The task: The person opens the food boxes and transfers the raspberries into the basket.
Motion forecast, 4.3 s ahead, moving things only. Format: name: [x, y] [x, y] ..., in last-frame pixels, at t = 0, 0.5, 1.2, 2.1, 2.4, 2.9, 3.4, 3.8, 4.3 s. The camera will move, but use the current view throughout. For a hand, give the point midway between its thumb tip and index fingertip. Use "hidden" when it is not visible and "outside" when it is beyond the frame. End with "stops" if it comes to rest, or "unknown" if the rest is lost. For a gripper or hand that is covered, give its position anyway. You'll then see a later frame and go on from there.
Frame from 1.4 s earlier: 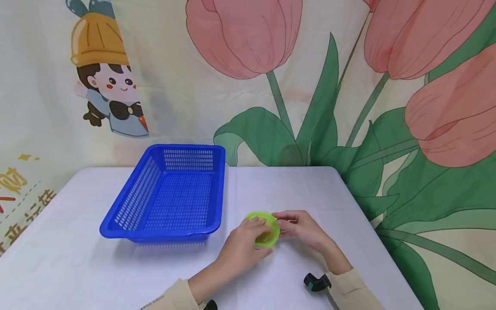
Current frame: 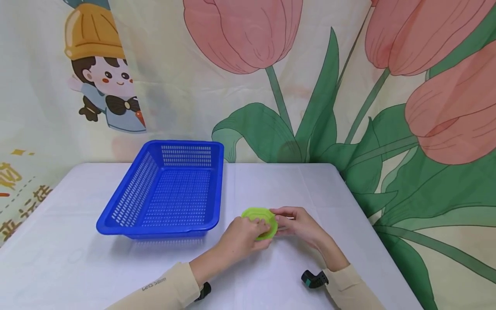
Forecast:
green plastic lid: [259, 224] [260, 223] [260, 224] [265, 226] [263, 225] [262, 219] [257, 189] [262, 174] [260, 172]
left hand: [257, 234] [256, 235] [258, 234] [259, 230] [258, 224] [252, 213] [247, 177] [247, 162] [242, 160]

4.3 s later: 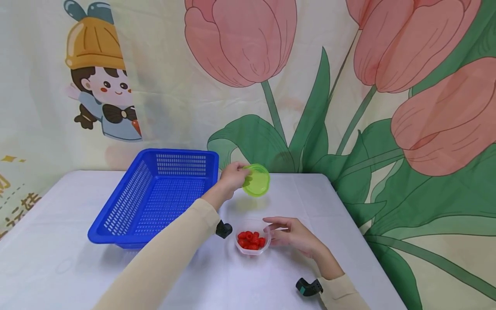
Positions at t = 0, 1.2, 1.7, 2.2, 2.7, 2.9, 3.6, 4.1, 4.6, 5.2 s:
green plastic lid: [255, 180] [245, 191] [248, 193] [249, 194] stops
left hand: [237, 169] [229, 181] [229, 184] [231, 185] [236, 184] [241, 183] [241, 202] [240, 223] [244, 230] [243, 235]

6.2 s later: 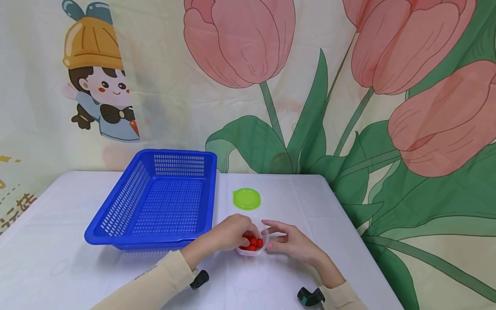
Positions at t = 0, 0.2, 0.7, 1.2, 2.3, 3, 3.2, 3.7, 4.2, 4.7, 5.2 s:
red raspberry: hidden hidden hidden hidden hidden [252, 235] [252, 229] [228, 196] [201, 173] [178, 174] [165, 179]
left hand: [241, 239] [241, 238] [241, 238] [239, 232] [243, 239] [242, 234] [240, 228] [219, 198] [192, 176] [170, 175] [156, 179]

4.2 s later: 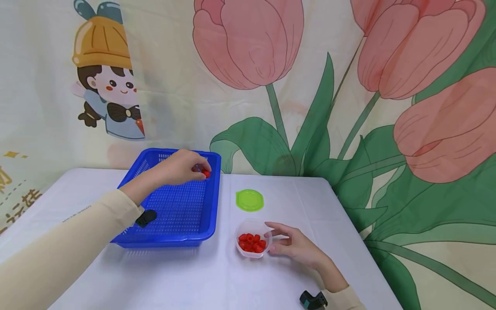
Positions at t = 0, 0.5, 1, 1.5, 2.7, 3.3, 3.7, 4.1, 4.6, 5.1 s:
red raspberry: [206, 173] [184, 173] [170, 178] [165, 185] [161, 194] stops
left hand: [197, 176] [174, 174] [160, 178] [156, 186] [152, 194] [150, 194] [149, 193] [158, 184] [202, 184] [232, 214]

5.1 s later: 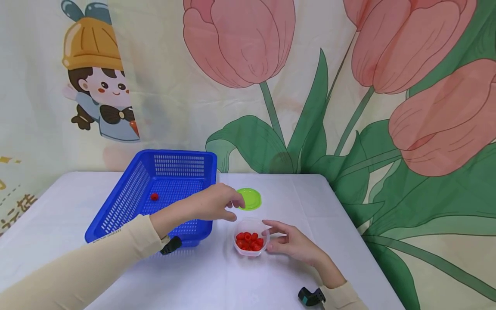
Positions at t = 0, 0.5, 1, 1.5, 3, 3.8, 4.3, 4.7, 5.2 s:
red raspberry: hidden hidden hidden hidden [254, 240] [237, 196] [211, 169] [192, 173] [179, 178]
left hand: [228, 214] [238, 230] [243, 238] [244, 244] [244, 240] [227, 199] [201, 171] [183, 174] [170, 179]

